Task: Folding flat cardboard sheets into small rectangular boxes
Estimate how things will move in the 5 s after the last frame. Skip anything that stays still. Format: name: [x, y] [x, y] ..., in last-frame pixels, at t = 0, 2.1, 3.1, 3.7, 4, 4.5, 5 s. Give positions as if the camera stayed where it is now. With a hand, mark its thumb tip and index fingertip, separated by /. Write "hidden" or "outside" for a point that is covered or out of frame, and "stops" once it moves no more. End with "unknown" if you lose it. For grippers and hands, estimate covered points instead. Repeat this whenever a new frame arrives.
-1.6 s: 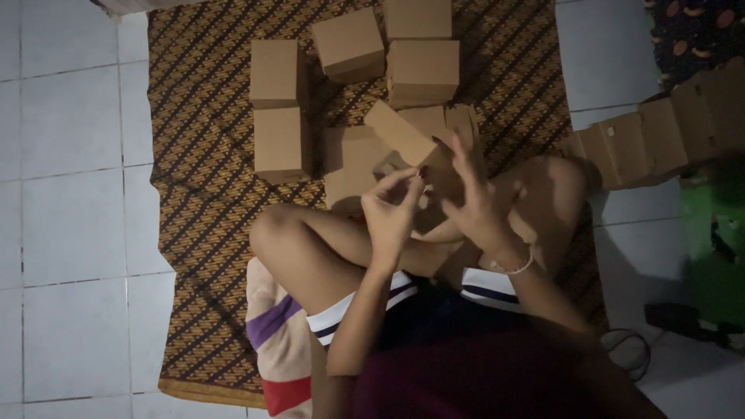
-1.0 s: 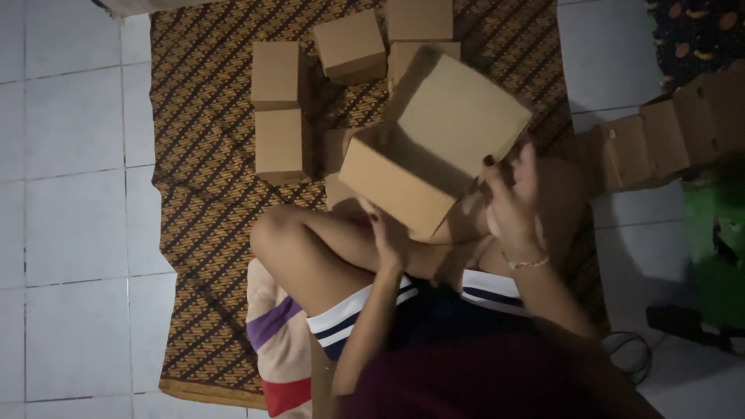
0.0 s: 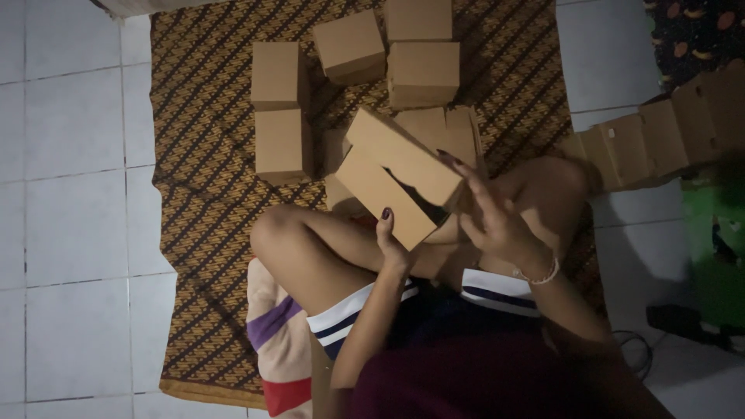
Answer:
small brown cardboard box: [398, 177] [409, 178] [377, 149] [354, 113] [355, 108] [357, 99] [359, 98]
left hand: [387, 209]/[399, 199] [364, 203]/[386, 189] [342, 199]/[321, 175] [337, 184]/[358, 172] [342, 180]/[364, 170] [344, 177]/[367, 168] [344, 175]/[369, 166]
right hand: [463, 207]/[460, 165] [433, 218]/[458, 180] [417, 166]/[417, 178] [375, 123]/[381, 133] [376, 120]/[378, 123] [377, 110]/[382, 122] [387, 114]/[388, 127]

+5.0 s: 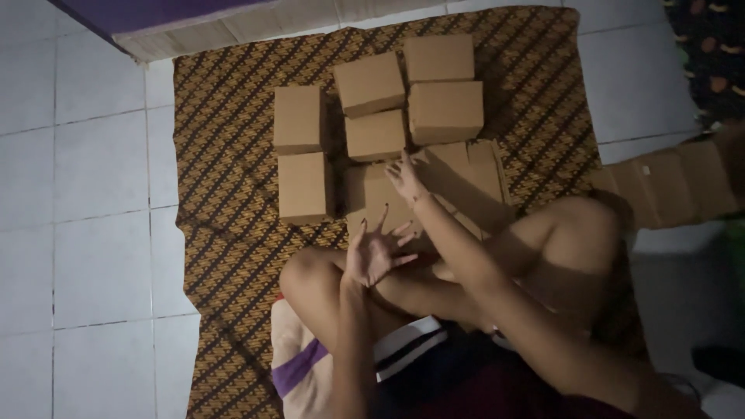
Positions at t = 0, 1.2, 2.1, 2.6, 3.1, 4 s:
brown die-cut cardboard box sheet: [431, 193] [431, 193] [441, 219] [465, 253] [468, 249] [562, 364]
left hand: [364, 219]/[388, 207] [358, 229]/[378, 212] [344, 239]/[380, 223] [346, 258]/[378, 254] [376, 269]/[354, 287] [435, 257]/[442, 269]
right hand: [402, 148]/[402, 158] [422, 234]/[418, 225] [446, 230]/[431, 217] [461, 178]/[449, 168] [492, 190]/[478, 178] [481, 250]/[491, 228]

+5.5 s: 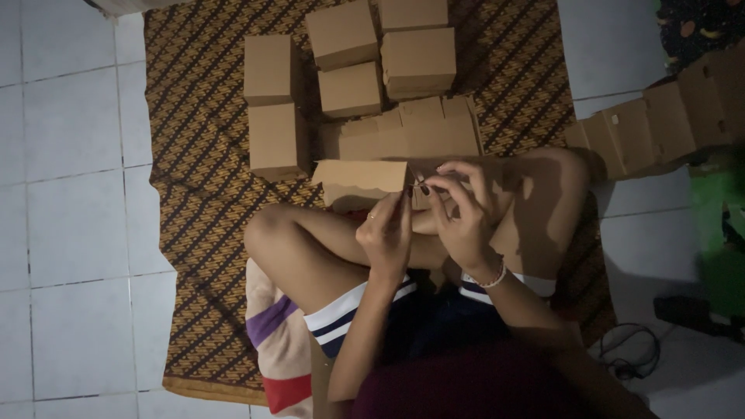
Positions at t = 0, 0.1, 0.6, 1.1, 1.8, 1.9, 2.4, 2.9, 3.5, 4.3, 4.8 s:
brown die-cut cardboard box sheet: [410, 182] [410, 181] [411, 183] [408, 183] [400, 179] [399, 177] [430, 181] [402, 171] [416, 180] [428, 182] [431, 177]
left hand: [404, 193]/[403, 187] [406, 196]/[405, 186] [407, 201]/[407, 189] [407, 195]/[406, 187] [396, 197]/[396, 186] [391, 196]/[394, 189] [462, 239]/[460, 249] [409, 211]/[410, 193] [422, 212]/[421, 213] [456, 224]/[451, 223] [471, 204]/[473, 209]
right hand: [429, 185]/[425, 181] [430, 183]/[426, 180] [429, 173]/[425, 171] [419, 183]/[418, 181] [418, 210]/[402, 199] [422, 210]/[401, 196] [427, 218]/[435, 136] [422, 189]/[419, 143] [446, 199]/[435, 172] [461, 188]/[472, 194] [473, 173]/[480, 172]

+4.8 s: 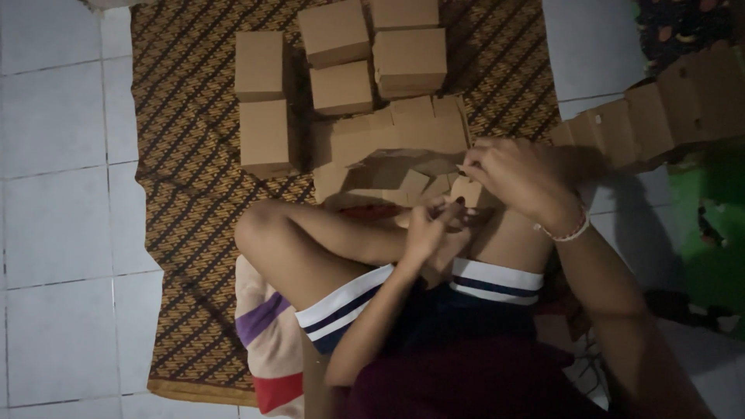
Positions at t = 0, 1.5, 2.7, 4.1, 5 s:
brown die-cut cardboard box sheet: [425, 175] [406, 167] [400, 165] [397, 159] [413, 167]
left hand: [464, 202]/[466, 207] [447, 189]/[452, 187] [449, 191]/[451, 187] [430, 177]/[435, 172] [453, 211]/[446, 215]
right hand: [466, 171]/[473, 170] [458, 185]/[467, 176] [457, 177]/[465, 171] [440, 179]/[447, 188] [446, 175]/[446, 150]

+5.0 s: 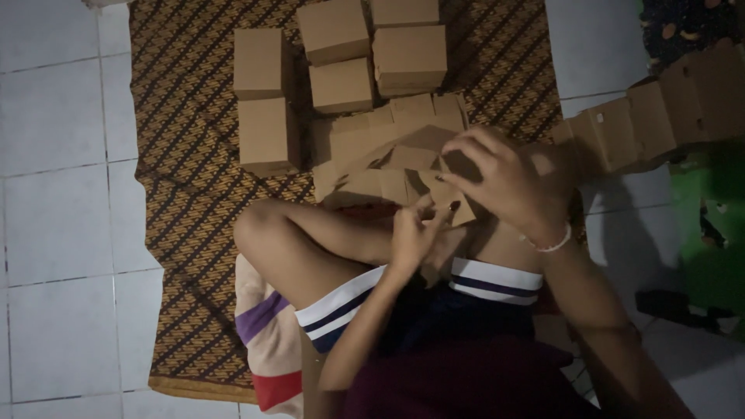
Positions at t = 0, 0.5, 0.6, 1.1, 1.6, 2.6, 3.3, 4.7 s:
brown die-cut cardboard box sheet: [413, 165] [418, 182] [416, 182] [405, 175] [394, 175] [399, 183] [401, 187] [393, 180]
left hand: [454, 210]/[447, 214] [459, 215]/[453, 203] [438, 201]/[435, 198] [411, 177]/[409, 176] [425, 196]/[408, 189] [396, 198]/[398, 196] [410, 187]/[404, 183] [405, 204]/[408, 188]
right hand: [446, 174]/[446, 149] [435, 161]/[441, 162] [438, 163]/[443, 165] [428, 180]/[432, 178] [432, 185]/[428, 175] [433, 172]/[432, 169] [438, 178]/[439, 174] [428, 187]/[420, 168]

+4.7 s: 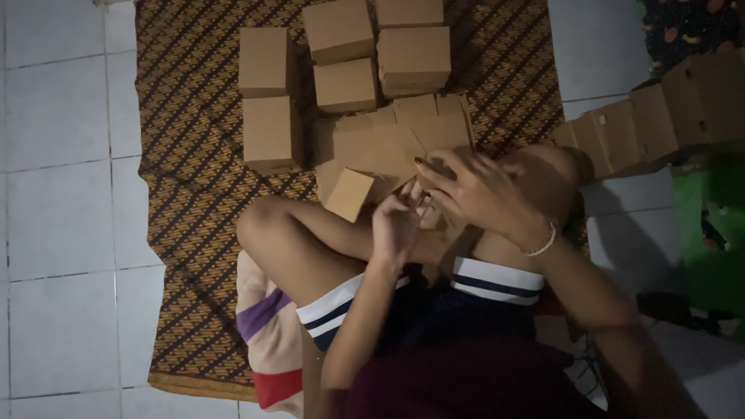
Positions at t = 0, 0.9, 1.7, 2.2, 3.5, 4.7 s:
brown die-cut cardboard box sheet: [396, 180] [400, 217] [368, 192] [390, 170] [392, 200] [390, 205]
left hand: [408, 204]/[411, 189] [337, 200]/[343, 196] [347, 204]/[358, 184] [405, 197]/[409, 203] [415, 232]/[414, 219] [384, 256]/[382, 240]
right hand: [431, 188]/[423, 169] [499, 176]/[489, 122] [464, 166]/[473, 148] [464, 159]/[469, 151] [451, 174]/[452, 171] [439, 183]/[437, 178]

